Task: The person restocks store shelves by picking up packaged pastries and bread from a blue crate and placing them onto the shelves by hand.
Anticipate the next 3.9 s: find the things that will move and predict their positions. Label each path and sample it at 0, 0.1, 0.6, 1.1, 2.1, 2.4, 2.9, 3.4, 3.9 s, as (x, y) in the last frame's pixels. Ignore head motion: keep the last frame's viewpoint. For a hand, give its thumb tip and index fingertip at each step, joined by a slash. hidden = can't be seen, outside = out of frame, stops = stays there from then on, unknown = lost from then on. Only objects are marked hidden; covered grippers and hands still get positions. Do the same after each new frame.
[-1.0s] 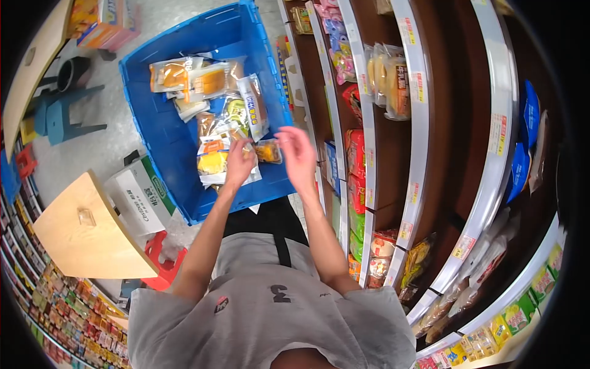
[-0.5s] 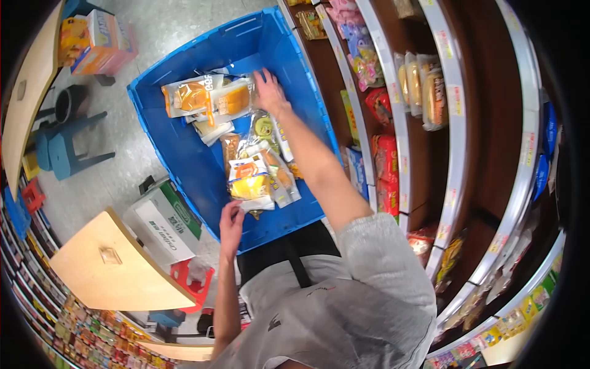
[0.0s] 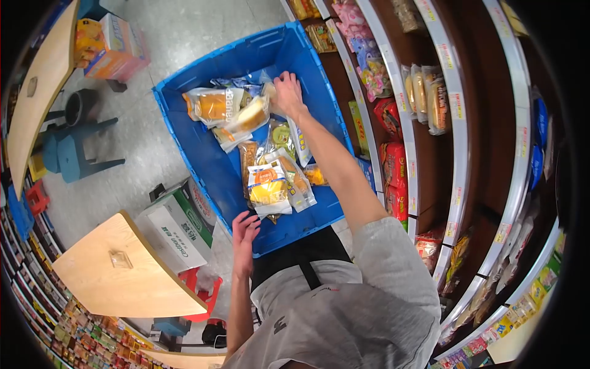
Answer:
round spiral pastry in clear wrapper: (272, 93) (274, 84) (339, 199) (431, 202) hidden hidden hidden hidden hidden
square golden cake in clear packet: (250, 114) (266, 93) stops
left hand: (252, 224)/(249, 213) (248, 221)/(242, 208) (329, 206)/(322, 181) (421, 211)/(415, 189) (449, 129)/(432, 118) (449, 115)/(439, 111) (438, 106)/(428, 98) (258, 206)/(257, 201) (238, 255)/(240, 249)
right hand: (276, 96)/(278, 81) (281, 95)/(284, 80) (382, 220)/(391, 208) (427, 223)/(423, 202) (445, 186)/(442, 179) (444, 177)/(442, 172) (438, 167)/(439, 163) (312, 182)/(313, 169) (270, 189)/(285, 171)

